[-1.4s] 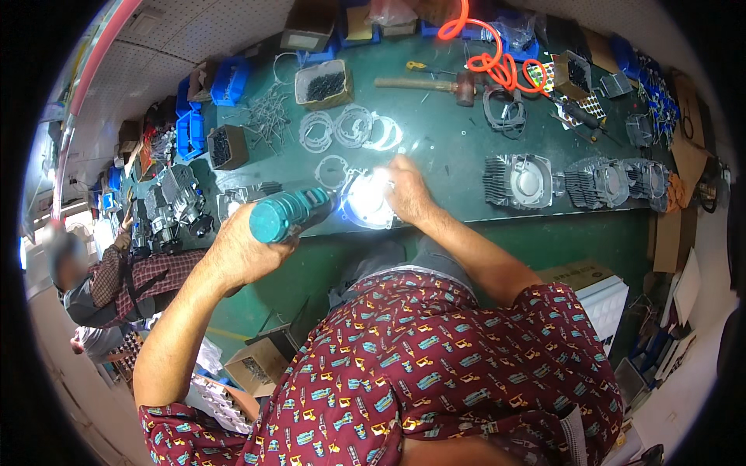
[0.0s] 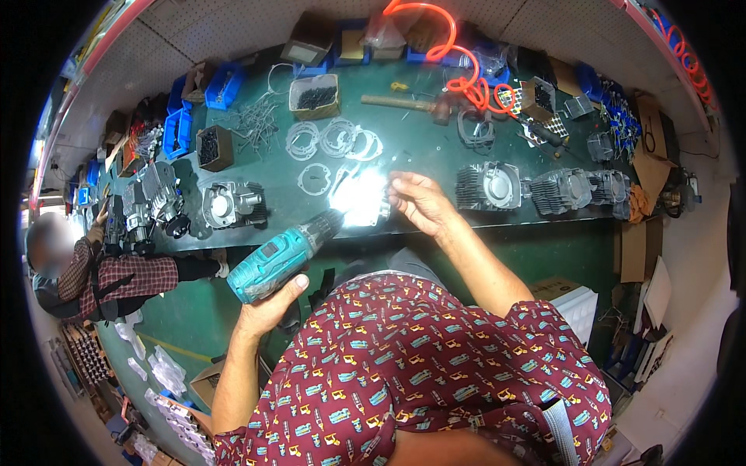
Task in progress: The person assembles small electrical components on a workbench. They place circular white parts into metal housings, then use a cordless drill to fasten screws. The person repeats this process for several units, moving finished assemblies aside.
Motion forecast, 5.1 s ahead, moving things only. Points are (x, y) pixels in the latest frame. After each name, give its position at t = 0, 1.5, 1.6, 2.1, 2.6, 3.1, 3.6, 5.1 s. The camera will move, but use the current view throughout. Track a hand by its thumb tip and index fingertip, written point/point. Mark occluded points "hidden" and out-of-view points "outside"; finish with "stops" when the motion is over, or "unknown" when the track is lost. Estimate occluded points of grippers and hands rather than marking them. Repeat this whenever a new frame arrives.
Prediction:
teal cordless drill: (282, 257) (291, 272) (292, 272) (337, 254) (332, 253) (304, 246) (324, 236) (419, 234)
left hand: (305, 281)/(298, 261) (308, 293)/(301, 278) (309, 294)/(302, 278) (326, 277)/(320, 253) (329, 275)/(320, 263) (324, 279)/(321, 244) (340, 266)/(335, 243) (448, 259)/(430, 244)
right hand: (398, 183)/(390, 177) (373, 189)/(375, 174) (372, 189)/(374, 175) (367, 190)/(366, 178) (360, 192)/(360, 181) (361, 190)/(361, 177) (443, 199)/(436, 193) (516, 178)/(504, 162)

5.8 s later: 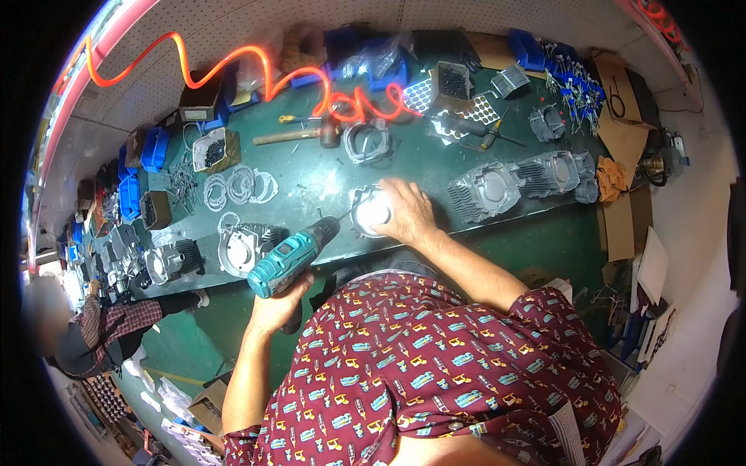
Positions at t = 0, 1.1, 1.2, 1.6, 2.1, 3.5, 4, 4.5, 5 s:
teal cordless drill: (289, 260) (357, 188) (355, 184) (352, 183) (295, 253) (269, 315) (303, 348) (335, 324) (337, 310)
left hand: (311, 281)/(306, 267) (340, 212)/(326, 203) (342, 208)/(325, 202) (351, 219)/(340, 201) (320, 284)/(311, 265) (295, 332)/(289, 311) (334, 357)/(321, 344) (359, 334)/(346, 323) (359, 324)/(347, 316)
right hand: (378, 227)/(384, 182) (375, 231)/(377, 188) (375, 231)/(377, 188) (373, 232)/(379, 186) (387, 164)/(391, 159) (380, 205)/(374, 206) (388, 217)/(338, 213) (383, 219)/(344, 218) (380, 220)/(345, 218)

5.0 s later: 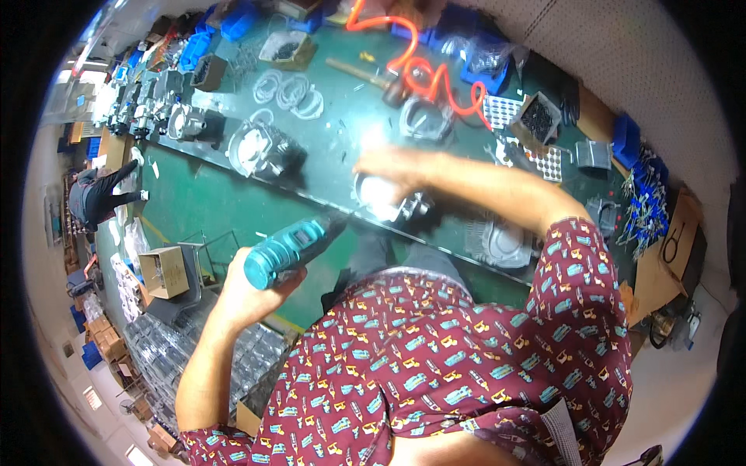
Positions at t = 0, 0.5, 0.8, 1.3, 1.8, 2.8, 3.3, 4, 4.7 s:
teal cordless drill: (290, 250) (264, 247) (284, 226) (308, 212) (333, 187) (300, 199) (287, 244) (281, 251) (261, 260)
left hand: (300, 276)/(295, 262) (288, 275)/(284, 254) (303, 255)/(295, 235) (324, 238)/(318, 214) (331, 210)/(326, 184) (307, 228)/(301, 198) (311, 266)/(306, 251) (304, 274)/(297, 257) (282, 281)/(275, 261)
right hand: (389, 197)/(358, 176) (387, 153)/(377, 159) (413, 162)/(413, 153) (402, 180)/(400, 163) (401, 182)/(399, 165) (438, 167)/(430, 155) (418, 164)/(409, 159) (415, 176)/(403, 173) (395, 201)/(356, 168)

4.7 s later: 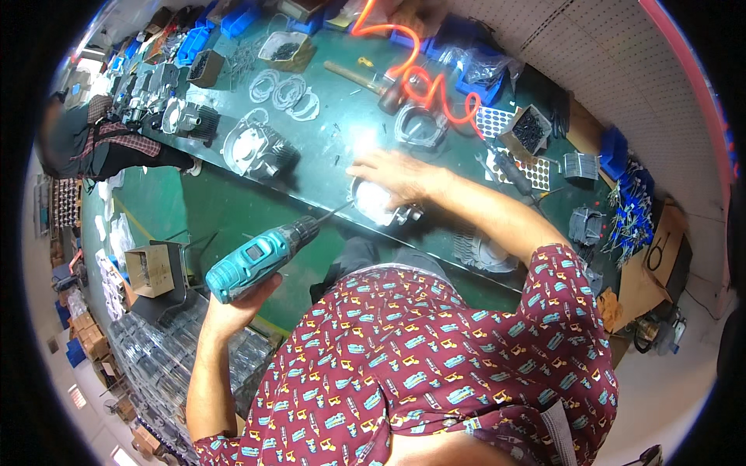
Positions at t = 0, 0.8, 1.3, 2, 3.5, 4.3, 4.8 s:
teal cordless drill: (256, 260) (291, 242) (316, 244) (314, 234) (198, 231) (230, 184) (255, 195)
left hand: (278, 282)/(270, 262) (298, 267)/(291, 247) (297, 262)/(291, 245) (333, 267)/(327, 236) (207, 244)/(205, 240) (240, 207)/(241, 189) (264, 224)/(267, 202)
right hand: (388, 206)/(353, 171) (386, 207)/(354, 177) (382, 210)/(350, 180) (381, 209)/(351, 176) (308, 120)/(312, 117) (391, 125)/(389, 120) (423, 164)/(418, 154)

